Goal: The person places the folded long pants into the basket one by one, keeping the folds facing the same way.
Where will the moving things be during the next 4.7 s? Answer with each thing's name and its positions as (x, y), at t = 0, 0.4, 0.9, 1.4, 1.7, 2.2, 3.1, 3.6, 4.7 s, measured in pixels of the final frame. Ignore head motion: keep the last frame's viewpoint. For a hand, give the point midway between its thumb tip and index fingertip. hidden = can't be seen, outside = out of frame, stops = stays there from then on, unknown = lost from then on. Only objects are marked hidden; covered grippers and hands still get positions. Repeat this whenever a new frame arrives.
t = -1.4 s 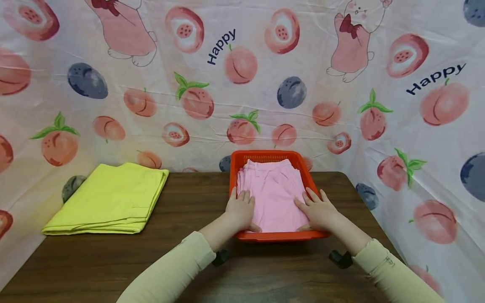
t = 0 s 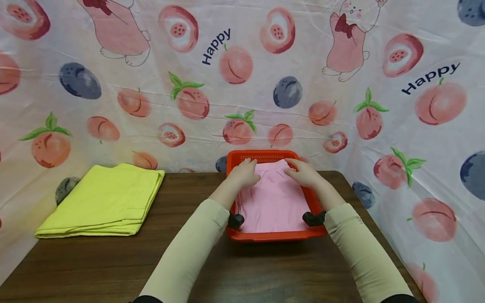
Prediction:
left hand: (250, 167) (251, 175) (250, 178) (249, 180) (249, 181) (249, 181) (250, 179) (247, 183) (241, 177)
right hand: (276, 164) (265, 170) (263, 176) (263, 180) (262, 182) (262, 182) (262, 182) (265, 181) (263, 176)

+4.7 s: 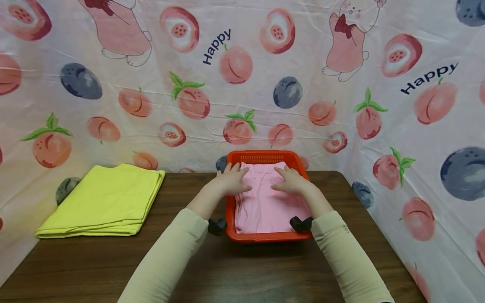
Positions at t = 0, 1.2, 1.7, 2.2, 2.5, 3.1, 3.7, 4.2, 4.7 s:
left hand: (242, 177) (209, 169) (194, 174) (177, 178) (168, 181) (146, 181) (123, 188) (101, 190) (84, 192)
right hand: (264, 177) (240, 174) (227, 181) unknown

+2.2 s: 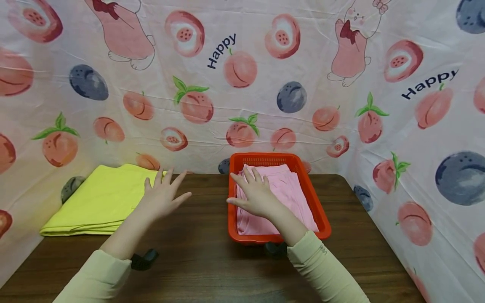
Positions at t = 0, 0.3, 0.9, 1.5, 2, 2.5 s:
left hand: (181, 181) (172, 184) (149, 185) (127, 192) (103, 194) (86, 196)

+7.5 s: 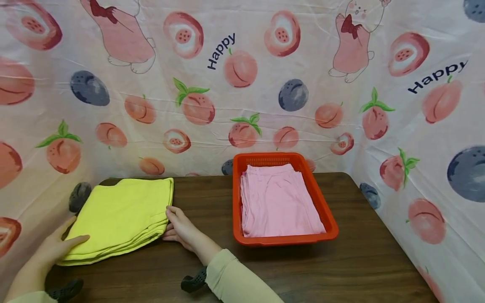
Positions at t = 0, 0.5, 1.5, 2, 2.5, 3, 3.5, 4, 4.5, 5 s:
folded yellow pants: (121, 217) (123, 224) (125, 229) (129, 232) (130, 232) (130, 226) (129, 220) (129, 212) (133, 204) (144, 197)
right hand: (159, 209) (157, 214) (158, 223) (158, 223) (160, 224) (162, 220) (162, 214) (163, 208) (168, 202) (179, 197)

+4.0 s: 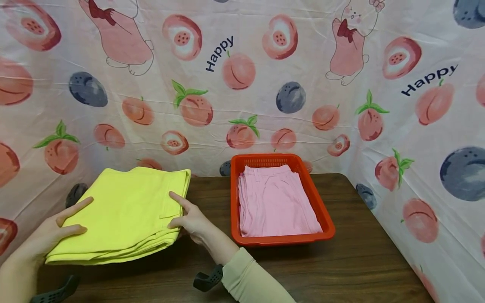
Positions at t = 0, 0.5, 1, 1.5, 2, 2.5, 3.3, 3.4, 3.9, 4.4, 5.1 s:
folded yellow pants: (127, 212) (132, 205) (142, 198) (155, 195) (172, 193) (193, 189) (227, 183) (231, 183) (246, 184) (251, 186) (253, 188)
left hand: (84, 208) (88, 201) (98, 196) (111, 194) (128, 192) (147, 188) (181, 182) (185, 182) (201, 183) (206, 185) (209, 186)
right hand: (161, 208) (167, 202) (177, 198) (191, 195) (206, 194) (227, 189) (262, 187) (265, 187) (279, 188) (284, 189) (285, 188)

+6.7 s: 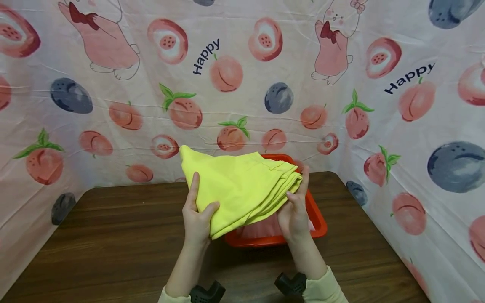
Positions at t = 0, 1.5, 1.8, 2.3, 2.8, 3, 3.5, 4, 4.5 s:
folded yellow pants: (239, 187) (243, 194) (242, 196) (244, 199) (248, 207) (248, 210) (247, 214) (242, 214) (242, 211)
left hand: (200, 186) (196, 185) (175, 180) (162, 178) (185, 183) (196, 193) (208, 207) (200, 197) (198, 193)
right hand: (287, 178) (268, 184) (273, 182) (282, 181) (285, 180) (283, 180) (278, 180) (273, 188) (269, 199)

